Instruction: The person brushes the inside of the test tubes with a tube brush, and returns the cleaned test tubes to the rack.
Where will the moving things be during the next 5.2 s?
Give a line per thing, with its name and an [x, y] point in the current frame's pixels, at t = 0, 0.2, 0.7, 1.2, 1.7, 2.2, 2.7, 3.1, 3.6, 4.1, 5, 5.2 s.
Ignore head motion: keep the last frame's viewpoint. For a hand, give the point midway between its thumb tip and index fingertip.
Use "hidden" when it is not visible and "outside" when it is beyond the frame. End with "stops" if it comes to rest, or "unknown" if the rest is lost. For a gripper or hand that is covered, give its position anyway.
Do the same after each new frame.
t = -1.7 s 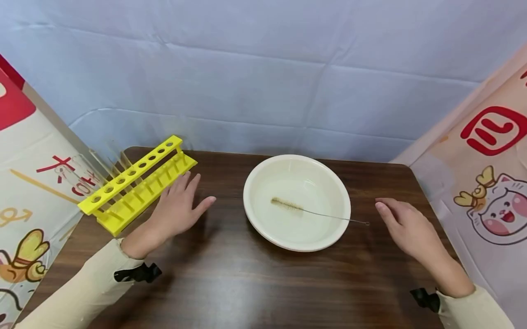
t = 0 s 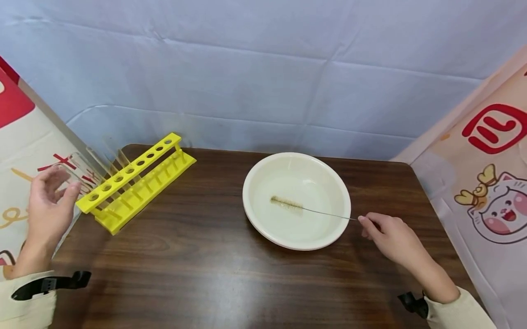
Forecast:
wire test tube brush: [313, 211] [313, 211] [313, 211] [314, 210] [319, 207] [325, 198] [329, 192] [332, 185] [330, 181] [325, 183] [319, 184] [311, 185]
clear glass test tube: [89, 192] [89, 192] [81, 187] [62, 176] [42, 170] [84, 161] [169, 164] [214, 171] [228, 175] [229, 179] [234, 180] [237, 181]
left hand: [76, 174] [90, 179] [95, 183] [76, 172] [52, 158] [105, 151] [189, 164] [228, 171] [244, 177] [249, 182] [255, 182] [259, 183]
right hand: [366, 225] [365, 225] [365, 225] [370, 223] [378, 216] [388, 208] [392, 207] [398, 202] [402, 198] [397, 198] [387, 197] [378, 198]

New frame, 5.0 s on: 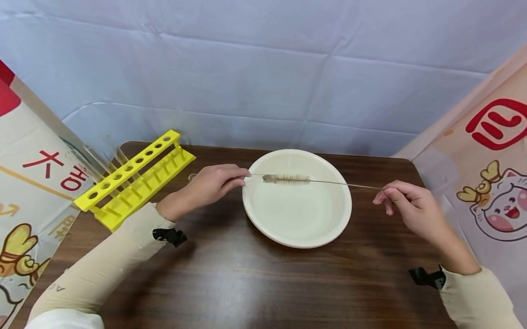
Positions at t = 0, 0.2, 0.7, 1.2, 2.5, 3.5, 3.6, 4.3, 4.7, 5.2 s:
wire test tube brush: [319, 182] [311, 183] [304, 179] [290, 185] [284, 185] [295, 192] [298, 193] [305, 195] [310, 196] [315, 197]
clear glass test tube: [233, 178] [236, 179] [245, 176] [258, 179] [261, 177] [252, 180] [252, 180] [247, 180] [245, 179] [242, 179]
left hand: [254, 180] [258, 181] [265, 178] [279, 185] [284, 184] [271, 185] [271, 186] [267, 184] [264, 184] [261, 183]
right hand: [388, 195] [379, 196] [370, 194] [346, 199] [343, 204] [360, 213] [364, 215] [374, 206] [382, 206] [387, 206]

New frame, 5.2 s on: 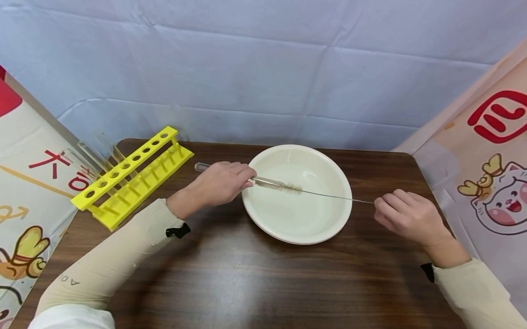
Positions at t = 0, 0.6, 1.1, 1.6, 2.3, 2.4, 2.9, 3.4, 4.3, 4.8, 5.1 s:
wire test tube brush: [314, 194] [312, 192] [317, 187] [319, 185] [321, 184] [321, 184] [321, 182] [322, 185] [319, 184] [307, 185] [298, 182]
right hand: [386, 203] [385, 210] [392, 204] [392, 201] [394, 202] [394, 203] [389, 198] [392, 203] [386, 201] [373, 194] [363, 192]

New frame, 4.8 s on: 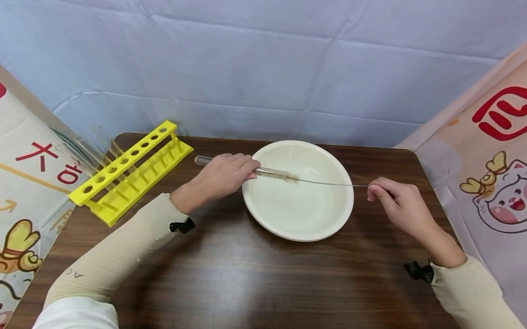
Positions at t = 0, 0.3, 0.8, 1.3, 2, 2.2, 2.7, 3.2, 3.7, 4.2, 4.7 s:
wire test tube brush: [309, 182] [300, 179] [281, 177] [278, 176] [279, 177] [280, 177] [282, 179] [290, 180] [298, 180] [304, 178] [312, 178]
clear glass test tube: [241, 167] [244, 167] [255, 169] [258, 168] [259, 169] [260, 169] [258, 170] [251, 168] [245, 167] [240, 166] [234, 163]
left hand: [263, 170] [266, 171] [277, 173] [281, 173] [281, 174] [281, 174] [279, 176] [271, 173] [266, 171] [261, 169] [255, 168]
right hand: [375, 192] [365, 190] [339, 193] [332, 193] [339, 193] [341, 195] [344, 197] [355, 199] [365, 199] [379, 197] [382, 200]

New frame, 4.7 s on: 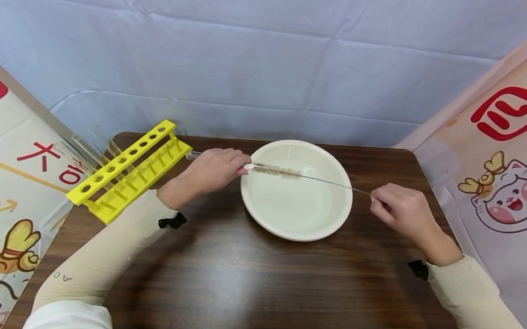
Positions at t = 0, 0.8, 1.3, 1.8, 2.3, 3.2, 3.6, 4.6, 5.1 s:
wire test tube brush: [311, 178] [320, 186] [323, 187] [315, 185] [315, 186] [307, 177] [296, 177] [277, 174] [279, 175]
clear glass test tube: [233, 163] [233, 164] [234, 164] [227, 162] [228, 161] [234, 164] [241, 165] [259, 169] [260, 169]
left hand: [255, 168] [254, 169] [255, 169] [249, 168] [250, 165] [257, 168] [266, 171] [280, 174] [282, 176]
right hand: [382, 200] [397, 208] [406, 205] [391, 208] [391, 212] [378, 196] [359, 192] [335, 195] [338, 198]

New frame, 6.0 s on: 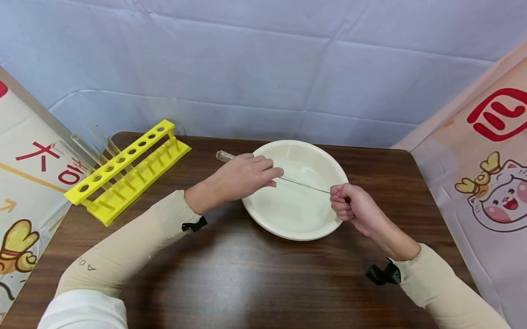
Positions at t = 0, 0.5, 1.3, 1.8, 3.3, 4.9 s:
wire test tube brush: [284, 179] [288, 179] [299, 183] [303, 183] [314, 182] [329, 190]
clear glass test tube: [262, 170] [258, 169] [250, 166] [243, 164] [230, 163] [210, 151]
left hand: [284, 179] [280, 177] [271, 173] [265, 170] [252, 168] [230, 153]
right hand: [347, 198] [353, 199] [365, 202] [373, 202] [387, 202] [391, 209]

